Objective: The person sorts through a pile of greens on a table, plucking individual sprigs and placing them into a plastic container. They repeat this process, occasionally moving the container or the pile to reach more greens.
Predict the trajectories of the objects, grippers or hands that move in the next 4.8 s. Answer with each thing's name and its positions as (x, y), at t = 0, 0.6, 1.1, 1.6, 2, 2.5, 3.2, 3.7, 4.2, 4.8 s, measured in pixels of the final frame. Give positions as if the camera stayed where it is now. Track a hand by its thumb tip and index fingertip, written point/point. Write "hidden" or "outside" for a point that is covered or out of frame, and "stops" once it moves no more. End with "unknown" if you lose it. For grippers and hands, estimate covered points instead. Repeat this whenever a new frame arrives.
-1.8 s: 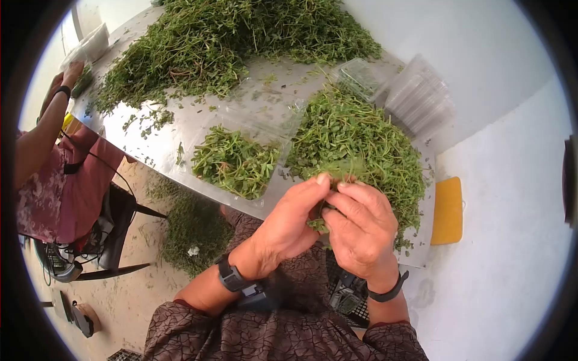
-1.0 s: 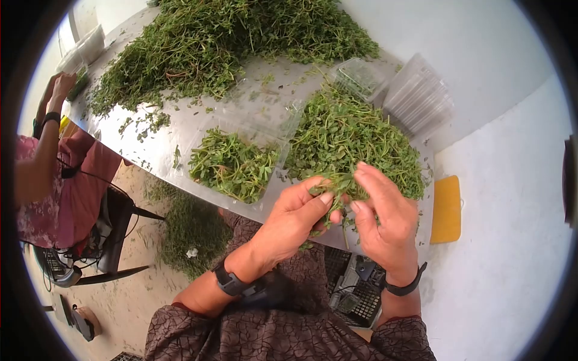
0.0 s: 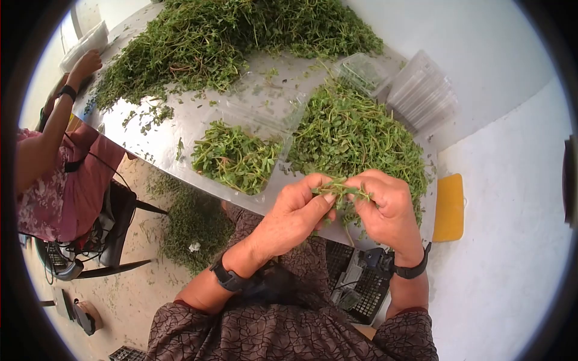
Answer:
small bunch of leafy greens: (340, 193) (343, 195) (336, 196) (334, 210) (330, 227) (319, 252) (300, 256) (274, 258) (275, 272) (283, 266)
left hand: (334, 195)/(341, 199) (334, 194)/(338, 202) (332, 197)/(340, 204) (328, 211)/(338, 208) (326, 228)/(331, 231) (318, 262)/(317, 265) (288, 260)/(292, 260) (286, 268)/(293, 257) (274, 275)/(293, 266) (279, 262)/(290, 258)
right hand: (352, 200)/(345, 185) (362, 178)/(365, 172) (359, 201)/(366, 170) (361, 216)/(355, 200) (357, 227)/(355, 212) (341, 252)/(327, 243) (357, 246)/(347, 246) (302, 259)/(289, 250) (297, 265)/(290, 256) (302, 262)/(294, 248)

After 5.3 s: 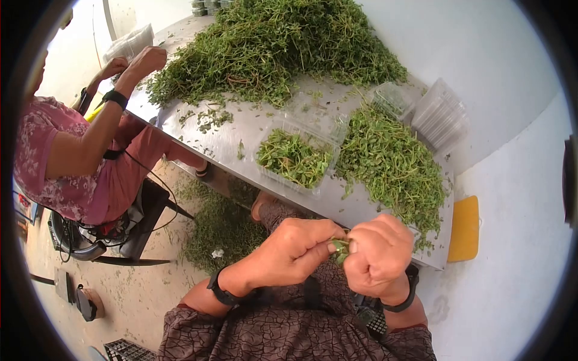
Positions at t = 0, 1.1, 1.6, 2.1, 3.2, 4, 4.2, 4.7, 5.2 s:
small bunch of leafy greens: (340, 249) (319, 236) (320, 226) (289, 140) (313, 136) (311, 146) (313, 148) (298, 151) hidden
left hand: (334, 247)/(341, 241) (329, 230)/(335, 236) (322, 224)/(320, 226) (298, 137)/(299, 144) (306, 128)/(319, 123) (299, 145)/(307, 118) (298, 146)/(304, 115) (273, 147)/(283, 133) (284, 185)/(293, 162)
right hand: (355, 244)/(353, 238) (345, 231)/(346, 221) (341, 224)/(343, 216) (334, 152)/(337, 141) (319, 165)/(331, 132) (335, 151)/(334, 144) (339, 152)/(336, 139) (320, 172)/(316, 154) (316, 161)/(312, 141)

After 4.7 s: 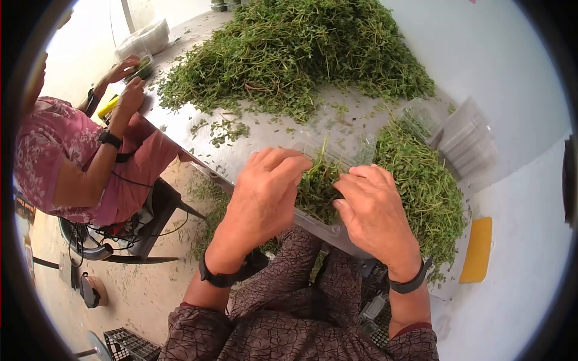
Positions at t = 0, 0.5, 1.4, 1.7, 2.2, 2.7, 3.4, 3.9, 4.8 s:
long thin green stem: (322, 153) (322, 153) (322, 153) (322, 153) (319, 149) (336, 142) (337, 185) (329, 189) hidden
left hand: (292, 177)/(304, 164) (301, 216)/(313, 194) (282, 212)/(296, 195) (283, 214)/(295, 198) (283, 214)/(296, 199) (283, 213)/(292, 200) (313, 198)/(325, 176) (317, 199)/(322, 191) (310, 200)/(319, 185)
right hand: (342, 205)/(339, 186) (338, 193)/(336, 171) (334, 152)/(320, 132) (333, 144)/(319, 130) (341, 138)/(336, 136) (369, 142)/(361, 140) (364, 187)/(357, 186) (341, 206)/(336, 189) (348, 171)/(347, 165)

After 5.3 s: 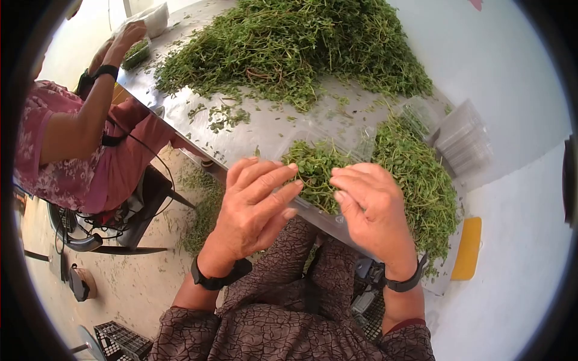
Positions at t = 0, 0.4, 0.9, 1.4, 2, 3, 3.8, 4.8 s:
small leafy green sprig: hidden hidden hidden hidden hidden (444, 191) (373, 245) (363, 267)
left hand: (289, 211)/(299, 186) (308, 213)/(300, 186) (300, 215)/(299, 185) (300, 215)/(303, 187) (290, 207)/(302, 190) (305, 216)/(320, 205) (363, 250)/(367, 237) (340, 272)/(364, 260)
right hand: (338, 194)/(338, 180) (335, 202)/(334, 188) (332, 179)/(331, 156) (408, 191)/(408, 164) (421, 224)/(427, 207) (443, 190)/(447, 192) (379, 258)/(380, 252) (355, 278)/(356, 275)

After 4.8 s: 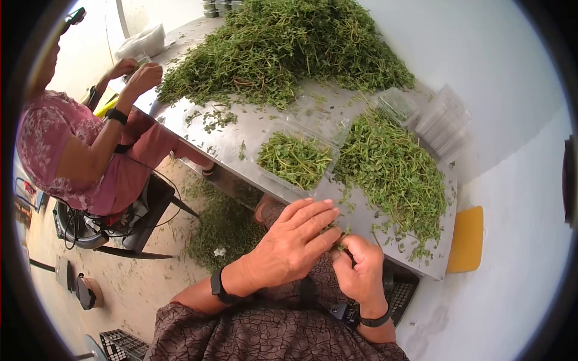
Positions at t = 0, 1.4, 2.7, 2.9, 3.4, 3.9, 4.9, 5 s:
small leafy green sprig: (341, 241) (356, 233) (322, 235) (323, 232) (319, 233) (318, 230) (305, 185) (292, 160)
left hand: (319, 247)/(339, 230) (319, 220)/(327, 227) (313, 232)/(323, 240) (313, 231)/(321, 239) (315, 234)/(319, 240) (312, 232)/(314, 233) (297, 184)/(308, 187) (283, 159)/(293, 159)
right hand: (336, 254)/(336, 249) (346, 240)/(338, 234) (333, 241)/(337, 215) (337, 240)/(347, 217) (327, 238)/(326, 228) (328, 239)/(327, 227) (334, 210)/(334, 201) (336, 213)/(337, 205)

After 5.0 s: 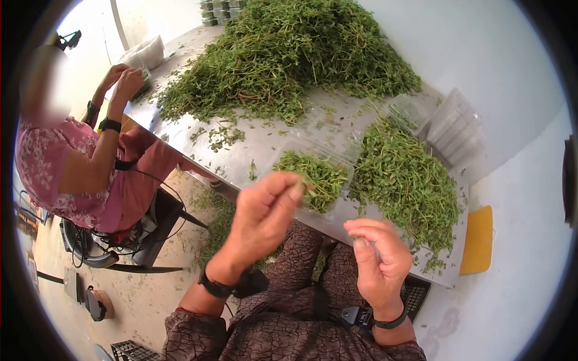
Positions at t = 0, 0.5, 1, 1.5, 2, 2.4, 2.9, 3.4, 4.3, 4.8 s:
leafy green sprig cluster: hidden hidden hidden hidden hidden hidden hidden hidden (444, 134) (416, 132)
left hand: (298, 186)/(307, 183) (323, 168)/(333, 150) (305, 186)/(318, 169) (311, 197)/(310, 169) (308, 245)/(316, 235) (289, 224)/(298, 209) (287, 217)/(297, 204) (293, 214)/(303, 201) (300, 216)/(309, 205) (268, 214)/(273, 198)
right hand: (353, 239)/(354, 231) (367, 242)/(369, 237) (405, 236)/(405, 231) (405, 251)/(412, 243) (399, 249)/(403, 248) (415, 211)/(423, 199) (407, 183)/(412, 186) (400, 165)/(405, 152) (440, 136)/(437, 131) (416, 134)/(413, 128)

